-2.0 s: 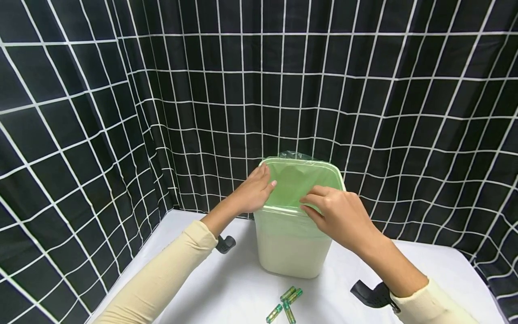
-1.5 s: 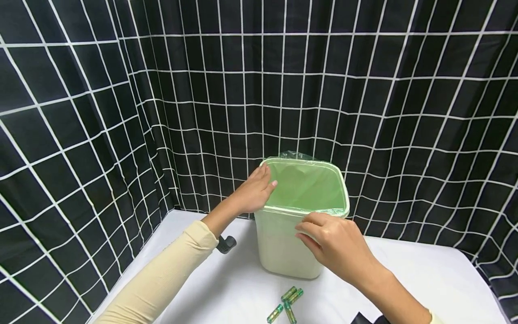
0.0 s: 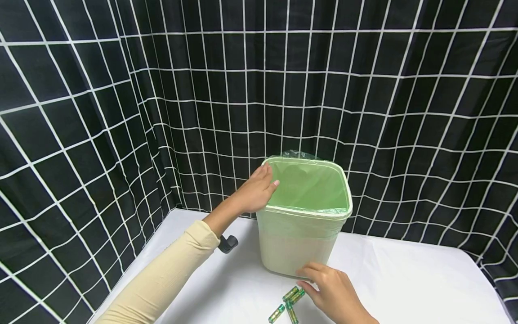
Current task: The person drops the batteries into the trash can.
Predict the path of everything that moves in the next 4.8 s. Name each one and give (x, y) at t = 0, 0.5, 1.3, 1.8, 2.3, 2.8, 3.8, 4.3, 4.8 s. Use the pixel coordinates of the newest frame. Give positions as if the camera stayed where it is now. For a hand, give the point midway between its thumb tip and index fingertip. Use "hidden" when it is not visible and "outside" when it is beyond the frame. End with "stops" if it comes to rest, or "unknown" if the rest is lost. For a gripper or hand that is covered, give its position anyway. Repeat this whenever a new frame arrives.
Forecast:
green and yellow battery: (297, 296) (297, 296) (297, 296) (297, 296) (297, 297) (296, 297) (299, 282) (303, 271) (307, 257)
right hand: (305, 268) (305, 272) (305, 279) (305, 281) (305, 282) (306, 285) (309, 274) (313, 264) (318, 249)

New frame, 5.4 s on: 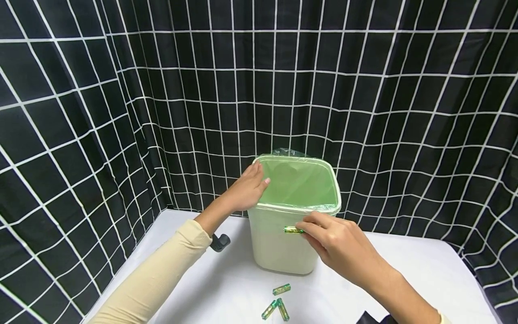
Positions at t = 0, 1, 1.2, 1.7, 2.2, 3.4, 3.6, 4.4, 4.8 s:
green and yellow battery: (295, 230) (286, 199) (287, 196) (290, 188) (287, 185) hidden hidden hidden hidden
right hand: (307, 225) (300, 196) (300, 194) (301, 187) (297, 184) (299, 188) (298, 192) (293, 217) (291, 238)

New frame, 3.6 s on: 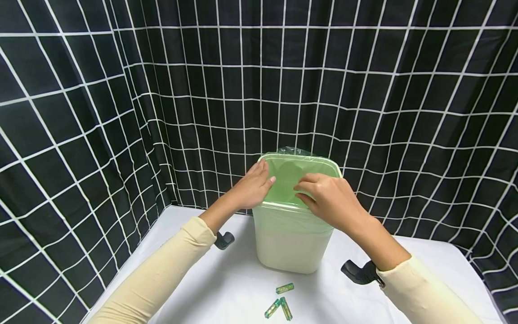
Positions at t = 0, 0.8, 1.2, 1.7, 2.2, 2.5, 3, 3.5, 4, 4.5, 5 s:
green and yellow battery: (286, 309) (286, 309) (286, 309) (286, 309) (286, 309) (286, 309) (286, 309) (289, 307) (292, 307) (295, 306) (302, 293)
right hand: (304, 191) (299, 217) (297, 238) (297, 260) (296, 276) (295, 282) (295, 290) (295, 298) (298, 302) (302, 295) (308, 283)

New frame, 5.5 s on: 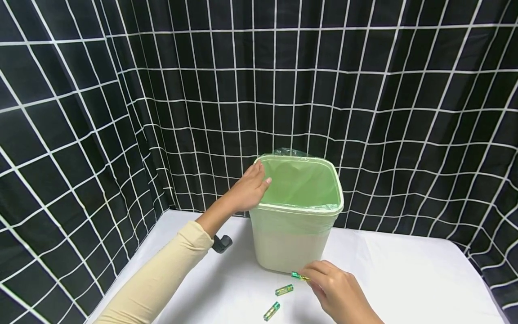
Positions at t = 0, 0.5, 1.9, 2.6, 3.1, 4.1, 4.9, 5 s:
green and yellow battery: (301, 276) (304, 248) (293, 193) (289, 183) (288, 183) hidden hidden hidden
right hand: (311, 266) (313, 239) (305, 190) (300, 181) (299, 181) (301, 184) (297, 204) (297, 208)

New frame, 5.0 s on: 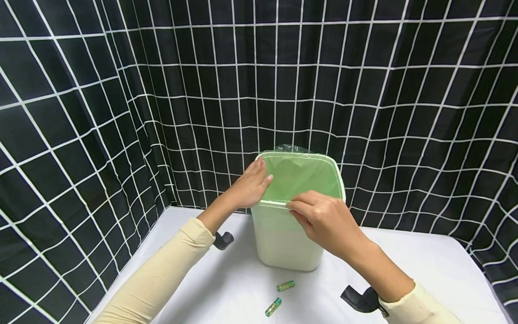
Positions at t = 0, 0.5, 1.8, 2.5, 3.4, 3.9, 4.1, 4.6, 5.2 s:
green and yellow battery: (274, 307) (274, 307) (274, 307) (274, 307) (274, 308) (275, 309) (276, 310) (278, 304) (281, 290)
right hand: (299, 205) (299, 228) (285, 274) (286, 281) (286, 291) (287, 296) (287, 298) (290, 292) (293, 280)

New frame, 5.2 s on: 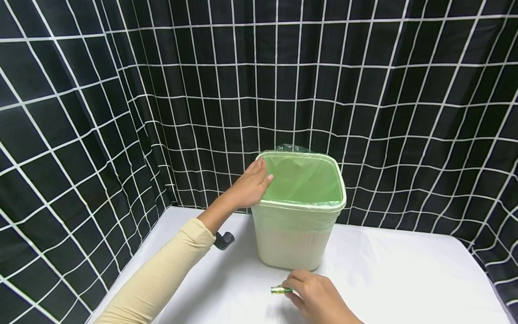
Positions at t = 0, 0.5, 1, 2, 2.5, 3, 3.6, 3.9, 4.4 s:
green and yellow battery: (282, 290) (284, 277) (289, 261) (292, 238) (291, 215) (291, 197) (291, 181) stops
right hand: (294, 280) (298, 267) (303, 252) (306, 229) (305, 210) (304, 192) (304, 180) (304, 177) (303, 176)

